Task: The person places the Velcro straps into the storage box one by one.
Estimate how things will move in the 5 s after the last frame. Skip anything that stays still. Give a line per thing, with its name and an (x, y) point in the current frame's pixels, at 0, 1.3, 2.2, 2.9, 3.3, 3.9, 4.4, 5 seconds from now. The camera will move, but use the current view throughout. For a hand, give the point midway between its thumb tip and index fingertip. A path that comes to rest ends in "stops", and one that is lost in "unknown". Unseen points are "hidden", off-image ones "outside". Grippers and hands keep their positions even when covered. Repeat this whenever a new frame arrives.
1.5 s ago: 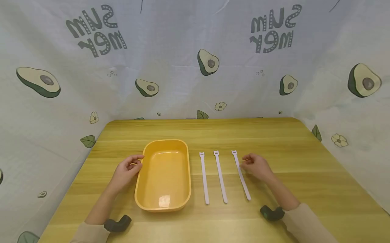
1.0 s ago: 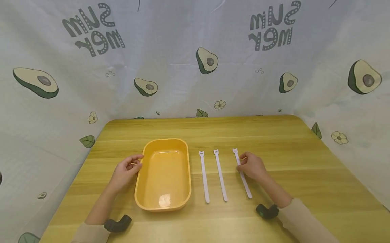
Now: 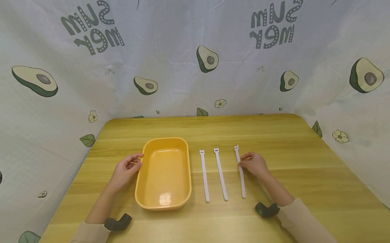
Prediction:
white Velcro strap: (241, 171) (229, 168) (215, 166) (200, 165) (192, 164) (177, 163) (162, 168) (155, 170)
right hand: (248, 163) (236, 158) (221, 156) (207, 155) (198, 155) (184, 154) (169, 157) (162, 160)

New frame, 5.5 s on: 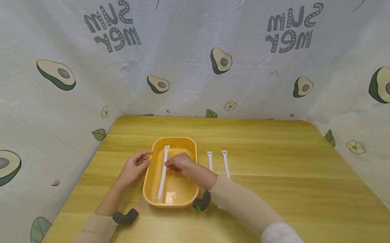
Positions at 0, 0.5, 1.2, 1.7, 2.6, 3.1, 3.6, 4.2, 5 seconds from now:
right hand: (171, 164) (169, 168) (170, 172) (170, 172) (170, 170) (174, 158) (199, 154) (223, 159) (237, 166)

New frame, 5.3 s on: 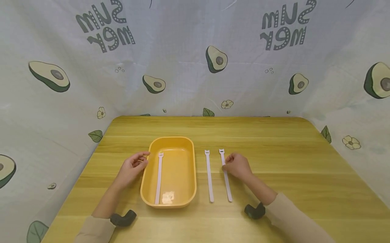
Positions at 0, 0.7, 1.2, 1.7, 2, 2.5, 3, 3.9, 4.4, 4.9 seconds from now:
white Velcro strap: (226, 175) (226, 175) (226, 174) (220, 171) (215, 171) (208, 170) (199, 169) (180, 165) (171, 166) (164, 168)
right hand: (233, 167) (233, 167) (232, 164) (226, 161) (221, 160) (215, 160) (206, 159) (188, 155) (178, 154) (172, 157)

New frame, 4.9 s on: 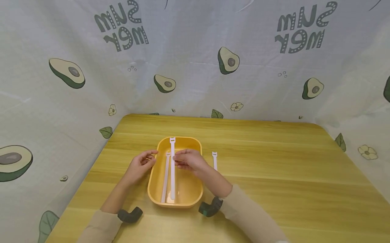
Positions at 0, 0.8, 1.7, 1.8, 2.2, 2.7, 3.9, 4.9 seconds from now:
white Velcro strap: (172, 168) (171, 172) (174, 176) stops
right hand: (180, 158) (179, 162) (181, 169) (182, 169) (183, 170) (182, 171) (192, 153) (220, 162)

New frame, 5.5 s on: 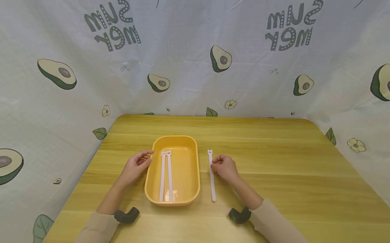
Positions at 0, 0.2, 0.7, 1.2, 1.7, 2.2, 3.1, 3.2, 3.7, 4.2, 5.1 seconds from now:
white Velcro strap: (212, 175) (212, 176) (212, 176) (212, 174) (212, 169) (209, 168) (196, 166) (195, 165) (185, 161) (175, 162) (171, 166)
right hand: (220, 166) (220, 168) (219, 168) (219, 167) (220, 161) (216, 159) (203, 158) (202, 157) (192, 153) (183, 153) (178, 160)

